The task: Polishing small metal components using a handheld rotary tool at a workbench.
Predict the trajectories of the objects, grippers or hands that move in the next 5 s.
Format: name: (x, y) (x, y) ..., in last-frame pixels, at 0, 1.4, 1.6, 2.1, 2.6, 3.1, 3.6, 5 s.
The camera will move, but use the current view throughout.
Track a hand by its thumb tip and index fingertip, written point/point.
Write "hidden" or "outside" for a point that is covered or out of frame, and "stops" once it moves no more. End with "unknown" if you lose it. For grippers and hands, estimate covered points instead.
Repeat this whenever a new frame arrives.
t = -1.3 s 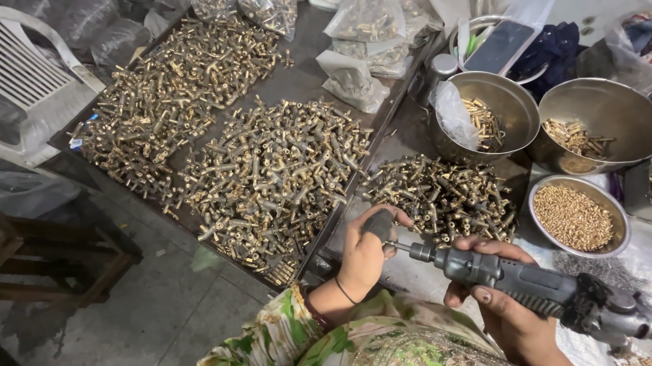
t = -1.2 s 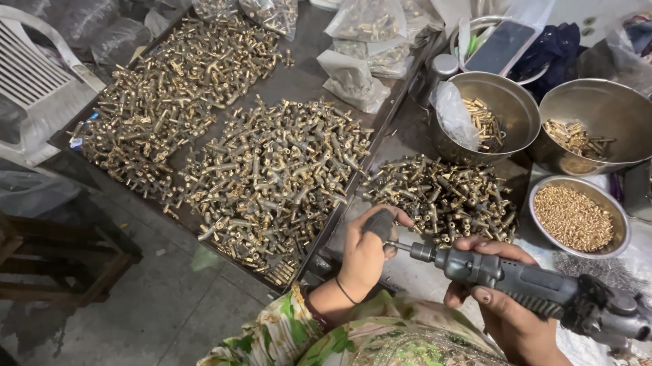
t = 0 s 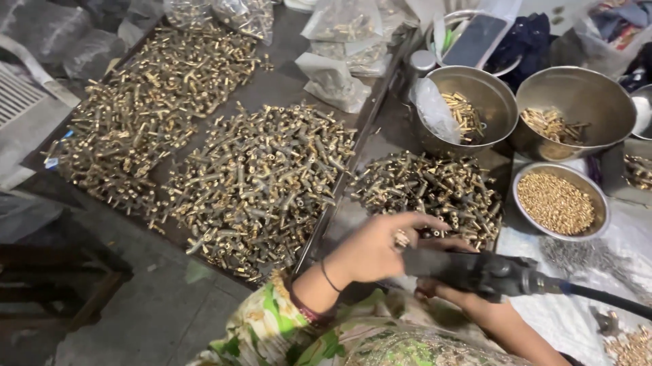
black and grey rotary tool: (474, 271) (505, 296) (505, 295) (506, 297) (510, 295) (500, 284) (488, 291) (501, 284)
small brass fitting: (401, 239) (389, 232) (387, 230) (387, 233) (384, 237) hidden hidden hidden
left hand: (427, 250)/(437, 225) (386, 201)/(403, 224) (380, 200)/(402, 222) (385, 209)/(400, 224) (387, 213)/(403, 227) (334, 179)/(329, 164) (364, 206)/(363, 196) (353, 227)/(362, 223)
right hand: (434, 287)/(436, 255) (455, 297)/(463, 260) (455, 298)/(464, 260) (458, 299)/(462, 259) (459, 303)/(463, 262) (448, 287)/(458, 251) (446, 295)/(450, 260) (445, 292)/(452, 253)

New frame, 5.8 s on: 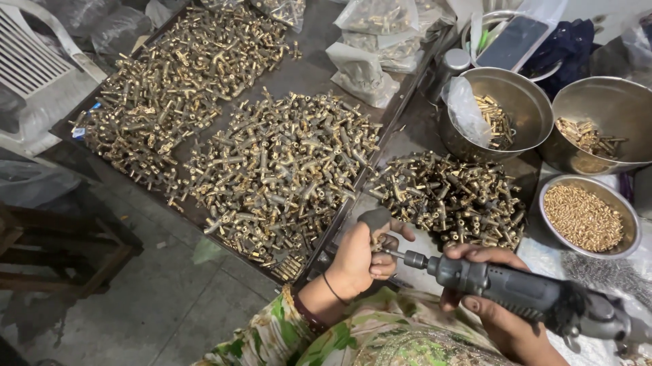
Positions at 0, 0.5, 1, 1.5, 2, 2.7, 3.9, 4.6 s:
black and grey rotary tool: (520, 290) (495, 332) (500, 327) (529, 314) (531, 317) (507, 299) (528, 297) (521, 270)
left hand: (380, 210)/(403, 238) (400, 224)/(416, 247) (405, 227)/(419, 248) (398, 207)/(420, 240) (401, 224)/(423, 235) (398, 220)/(415, 223) (400, 212)/(415, 232) (394, 224)/(418, 220)
right hand: (470, 305)/(471, 261) (466, 329)/(461, 304) (469, 327)/(465, 298) (474, 322)/(483, 282) (474, 322)/(484, 281) (452, 310)/(457, 270) (475, 306)/(487, 263) (497, 273)/(486, 240)

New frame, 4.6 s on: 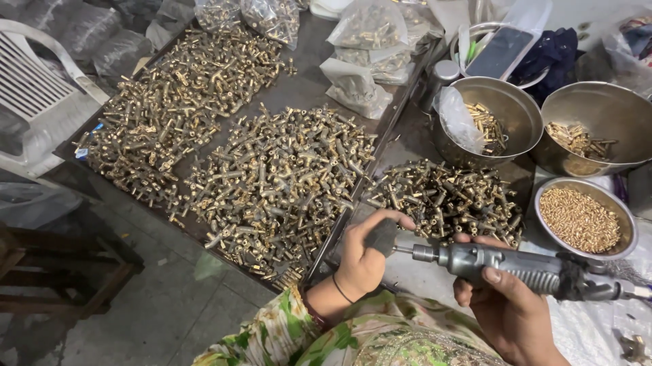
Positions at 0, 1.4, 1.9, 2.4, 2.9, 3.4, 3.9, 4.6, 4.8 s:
black and grey rotary tool: (514, 270) (514, 273) (490, 282) (471, 285) (508, 295) (507, 268) (492, 262) (481, 293) (488, 300)
small brass fitting: (390, 245) (388, 242) (408, 246) (393, 244) (380, 241) (376, 243) (365, 246) hidden hidden
left hand: (386, 230)/(410, 225) (381, 228)/(404, 223) (438, 268)/(446, 241) (467, 315)/(467, 266) (385, 216)/(407, 232) (370, 213)/(400, 225) (359, 236)/(384, 224) (340, 184)/(331, 159) (400, 222)/(401, 193)
right hand: (491, 274)/(479, 242) (482, 278)/(475, 244) (443, 292)/(445, 264) (440, 310)/(445, 282) (458, 305)/(467, 264) (471, 281)/(466, 244) (463, 275)/(453, 237) (440, 304)/(442, 268) (444, 311)/(447, 273)

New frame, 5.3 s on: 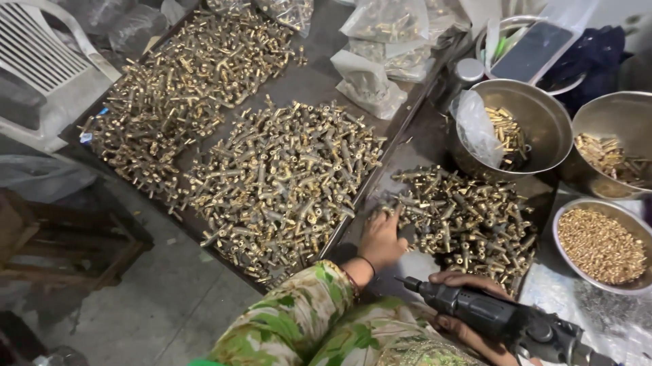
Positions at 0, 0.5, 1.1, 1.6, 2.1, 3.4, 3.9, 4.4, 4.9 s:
black and grey rotary tool: (486, 314) (475, 326) (488, 333) (469, 332) (471, 324) (516, 320) (473, 349) (462, 353) (509, 334)
small brass fitting: hidden hidden (383, 231) (316, 151) hidden hidden hidden hidden hidden
left hand: (400, 239)/(397, 205) (381, 239)/(386, 216) (375, 228)/(394, 211) (311, 165)/(320, 144) (390, 227)/(389, 213) (395, 223)/(404, 247) (400, 230)/(409, 251) (389, 237)/(396, 255) (341, 184)/(337, 163)
right hand: (441, 322)/(447, 284) (430, 334)/(437, 298) (437, 335)/(447, 301) (426, 338)/(431, 302) (430, 334)/(434, 297) (463, 319)/(475, 281) (460, 355)/(441, 322) outside/(426, 330) (469, 332)/(476, 299)

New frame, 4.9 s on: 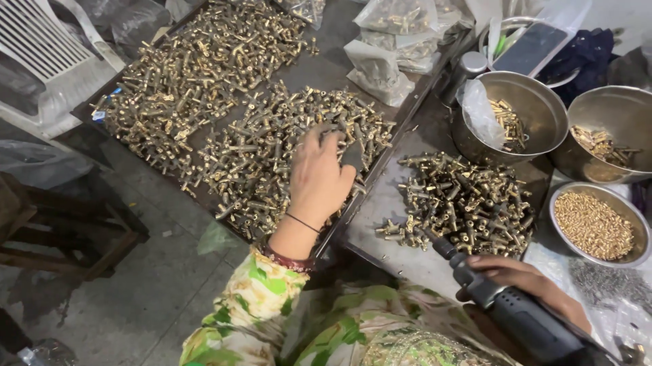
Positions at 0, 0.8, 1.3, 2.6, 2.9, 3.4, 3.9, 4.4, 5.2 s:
black and grey rotary tool: (514, 313) (519, 306) (510, 295) (468, 326) (467, 330) (476, 327) (501, 324) (507, 314) (513, 316)
small brass fitting: hidden (396, 213) (400, 238) (401, 240) (398, 246) hidden hidden hidden hidden
small brass fitting: hidden hidden hidden hidden hidden hidden (377, 219) (375, 235) (399, 230)
left hand: (350, 171)/(346, 151) (380, 214)/(381, 201) (404, 212)/(407, 225) (404, 224)/(415, 239) (405, 227)/(415, 243) (379, 212)/(386, 212) (385, 240)/(392, 224) (382, 211)/(390, 216) (398, 196)/(414, 225)
right hand: (474, 313)/(483, 280) (477, 305)/(489, 272) (464, 293)/(473, 261) (473, 354)/(437, 311) (474, 360)/(432, 316) (470, 346)/(444, 309) (510, 311)/(479, 300) (484, 310)/(480, 283) (466, 316)/(475, 283)

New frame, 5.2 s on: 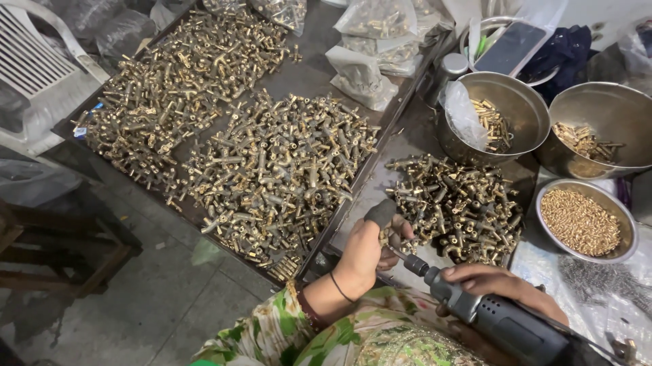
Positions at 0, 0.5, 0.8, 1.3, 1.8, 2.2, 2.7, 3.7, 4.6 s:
black and grey rotary tool: (504, 322) (517, 316) (517, 312) (521, 308) (523, 298) (518, 297) (512, 296) (505, 324) (513, 308)
small brass fitting: hidden hidden hidden hidden hidden (364, 192) (394, 230) (406, 243) hidden
left hand: (385, 205)/(404, 233) (385, 228)/(404, 232) (383, 218)/(400, 221) (380, 210)/(381, 193) (379, 214)/(375, 200) (380, 214)/(387, 199) (396, 206)/(396, 221) (403, 220)/(416, 238) (398, 203)/(391, 195)
right hand: (459, 325)/(465, 291) (468, 318)/(474, 279) (471, 313)/(477, 276) (475, 308)/(486, 272) (474, 294)/(488, 262) (472, 293)/(484, 260) (466, 296)/(479, 260) (488, 318)/(469, 290) (486, 306)/(483, 276)

